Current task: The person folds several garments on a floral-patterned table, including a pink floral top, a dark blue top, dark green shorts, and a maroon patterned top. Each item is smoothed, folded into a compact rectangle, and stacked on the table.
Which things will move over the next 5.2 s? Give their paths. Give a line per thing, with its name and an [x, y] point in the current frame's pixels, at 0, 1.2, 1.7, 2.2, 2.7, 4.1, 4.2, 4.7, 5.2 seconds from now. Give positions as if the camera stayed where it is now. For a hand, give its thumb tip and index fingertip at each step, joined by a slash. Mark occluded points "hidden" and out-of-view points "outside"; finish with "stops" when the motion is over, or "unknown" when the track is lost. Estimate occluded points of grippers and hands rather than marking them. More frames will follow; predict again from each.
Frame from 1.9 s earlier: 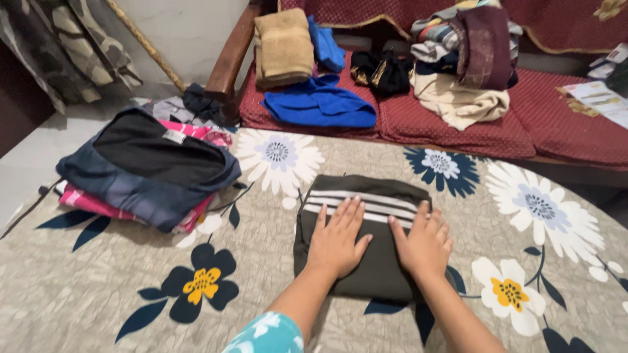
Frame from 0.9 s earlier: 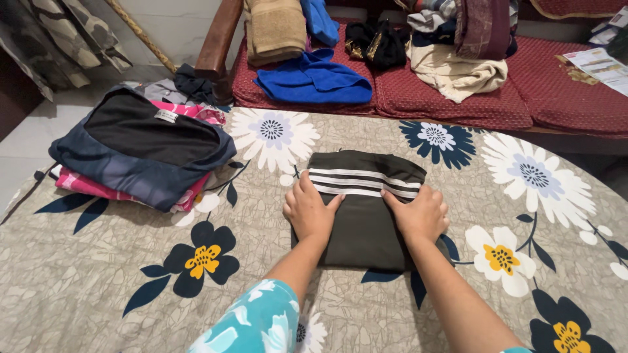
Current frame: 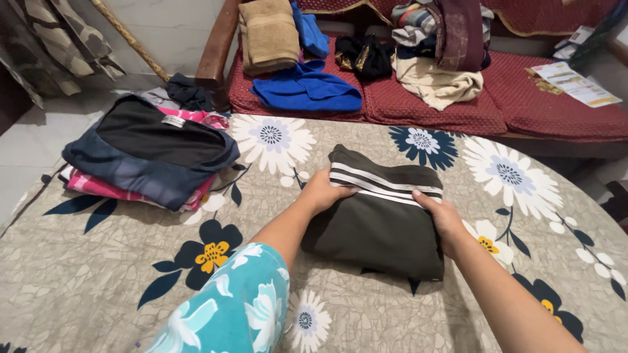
dark green shorts with white stripes: [381, 214] [169, 129] [163, 144] stops
left hand: [355, 192]/[350, 175] [125, 105]/[121, 93] [111, 121]/[103, 114] [135, 100]/[111, 76] [147, 130]/[135, 106] [416, 125]/[405, 95] [442, 132]/[434, 100] [582, 187]/[579, 151] outside
right hand: [416, 194]/[410, 203] [207, 98]/[210, 102] [184, 115]/[190, 114] [178, 115]/[189, 86] [158, 136]/[176, 111] [458, 158]/[478, 126] [487, 163]/[511, 130] outside outside

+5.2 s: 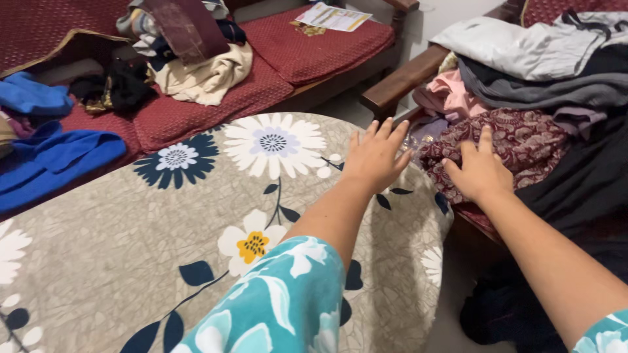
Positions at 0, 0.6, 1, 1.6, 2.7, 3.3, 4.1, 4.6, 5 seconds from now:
maroon paisley top: [510, 147] [494, 154] [482, 151] [264, 147] [33, 154] [24, 191] [58, 210] [2, 168] outside
left hand: [410, 154]/[405, 121] [425, 159]/[421, 126] [390, 161]/[375, 107] [154, 66]/[166, 68] unknown
right hand: [445, 164]/[461, 145] [478, 170]/[486, 165] [417, 94]/[428, 93] [41, 158]/[44, 96] outside unknown

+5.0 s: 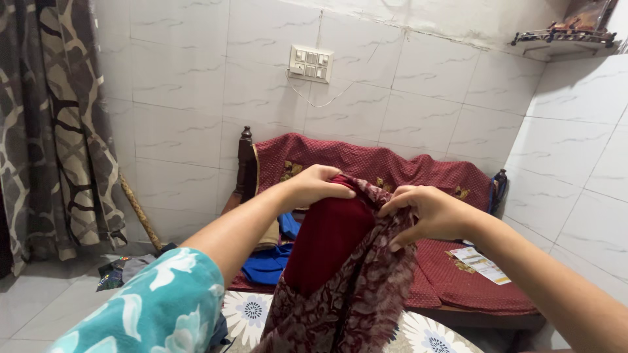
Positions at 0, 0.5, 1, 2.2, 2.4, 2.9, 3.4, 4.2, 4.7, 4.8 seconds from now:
maroon paisley top: [343, 275] [347, 280] [366, 270] [351, 283] [356, 285] [348, 279] [329, 288] outside outside outside
left hand: [352, 193]/[352, 191] [373, 205]/[373, 194] [318, 224]/[319, 212] [287, 202]/[279, 179] [259, 219]/[255, 208] [275, 176]/[279, 176] [250, 146]/[249, 147] [366, 274]/[363, 270] [377, 320]/[378, 306] [372, 315]/[373, 299]
right hand: [397, 243]/[379, 214] [375, 210]/[368, 197] [459, 149]/[449, 143] [466, 196]/[458, 203] [473, 186]/[463, 191] [464, 185]/[452, 186] [398, 208]/[389, 217] outside outside outside

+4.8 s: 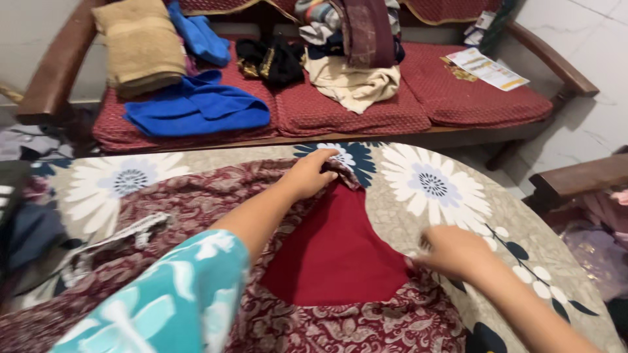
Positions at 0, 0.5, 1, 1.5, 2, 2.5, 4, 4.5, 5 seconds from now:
maroon paisley top: [270, 265] [229, 271] [229, 271] [229, 271] [225, 274] [225, 290] [247, 212] [247, 239] [245, 249]
left hand: [334, 175]/[335, 151] [221, 247]/[214, 213] [196, 252]/[184, 221] [191, 245]/[179, 219] [219, 251]/[223, 225] [135, 245]/[143, 222] [19, 200]/[25, 188] [43, 266]/[47, 243] [96, 335]/[115, 257]
right hand: [409, 259]/[421, 251] [247, 263]/[249, 229] [264, 251]/[289, 219] [286, 222]/[288, 209] [235, 253]/[205, 211] [346, 256]/[363, 227] [459, 158]/[433, 131] [467, 267]/[425, 239] [330, 309]/[349, 248]

